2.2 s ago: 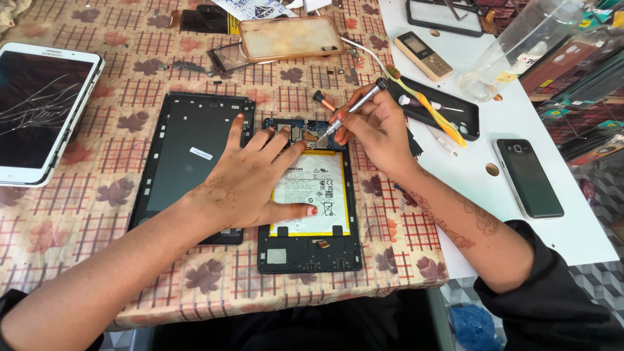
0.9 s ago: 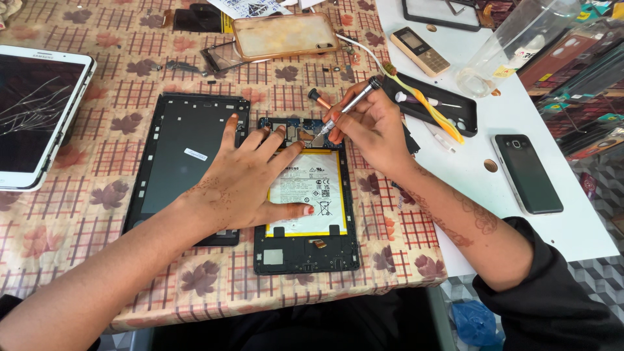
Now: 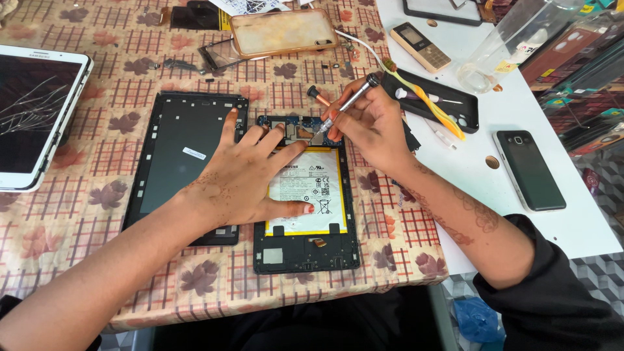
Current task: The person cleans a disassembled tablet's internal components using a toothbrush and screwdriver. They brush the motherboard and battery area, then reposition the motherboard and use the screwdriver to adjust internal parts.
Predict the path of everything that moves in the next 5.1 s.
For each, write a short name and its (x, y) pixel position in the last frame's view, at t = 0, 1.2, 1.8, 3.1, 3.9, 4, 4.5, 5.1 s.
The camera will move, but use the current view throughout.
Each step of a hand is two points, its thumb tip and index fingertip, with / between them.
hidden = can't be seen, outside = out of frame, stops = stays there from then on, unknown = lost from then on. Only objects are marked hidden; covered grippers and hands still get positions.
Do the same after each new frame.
silver precision screwdriver with black cap: (344, 106) (328, 127) (298, 117) (314, 111) (311, 115) (313, 115) (321, 110) (316, 108)
left hand: (305, 215)/(297, 145) (305, 214)/(298, 143) (303, 213)/(297, 145) (303, 214)/(296, 146) (305, 214)/(296, 144) (305, 214)/(303, 138) (303, 215)/(292, 135) (211, 116)/(226, 110)
right hand: (337, 113)/(343, 102) (320, 139)/(324, 116) (297, 137)/(296, 93) (308, 131)/(322, 86) (310, 131)/(322, 91) (308, 140)/(322, 92) (317, 128)/(338, 80) (310, 127)/(329, 83)

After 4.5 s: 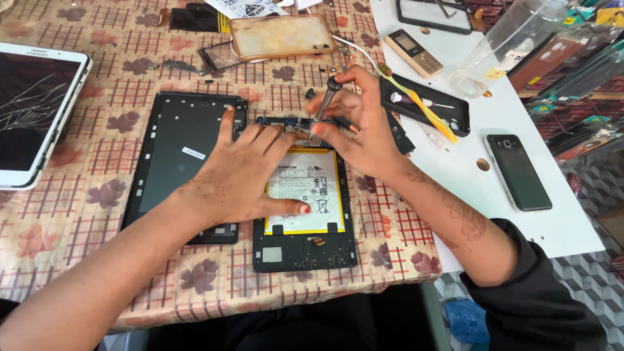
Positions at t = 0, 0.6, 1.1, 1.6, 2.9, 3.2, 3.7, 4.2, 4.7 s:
left hand: (301, 213)/(291, 135) (211, 115)/(226, 109) (219, 122)/(233, 122) (198, 126)/(227, 137) (228, 136)/(230, 128) (218, 127)/(229, 121) (260, 137)/(264, 135) (304, 191)/(309, 180) (283, 171)/(295, 153)
right hand: (316, 129)/(338, 82) (309, 127)/(330, 84) (306, 128)/(322, 90) (317, 118)/(338, 76) (312, 121)/(335, 75) (310, 126)/(338, 79) (318, 121)/(331, 88) (306, 127)/(336, 80) (323, 123)/(358, 77)

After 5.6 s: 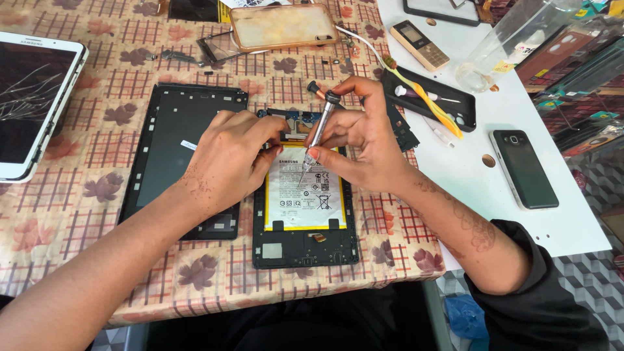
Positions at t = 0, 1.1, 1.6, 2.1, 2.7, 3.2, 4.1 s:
silver precision screwdriver with black cap: (317, 137) (316, 141) (314, 143) (312, 145) (310, 148) (331, 110) (367, 77)
left hand: (274, 151)/(279, 132) (273, 154)/(281, 135) (276, 156)/(282, 149) (276, 156)/(282, 149) (273, 156)/(282, 148) (281, 162)/(289, 144) (285, 166)/(290, 151)
right hand: (317, 151)/(335, 92) (315, 155)/(330, 96) (312, 159)/(329, 100) (310, 159)/(327, 102) (310, 163)/(326, 103) (330, 117)/(364, 66) (366, 76)/(406, 41)

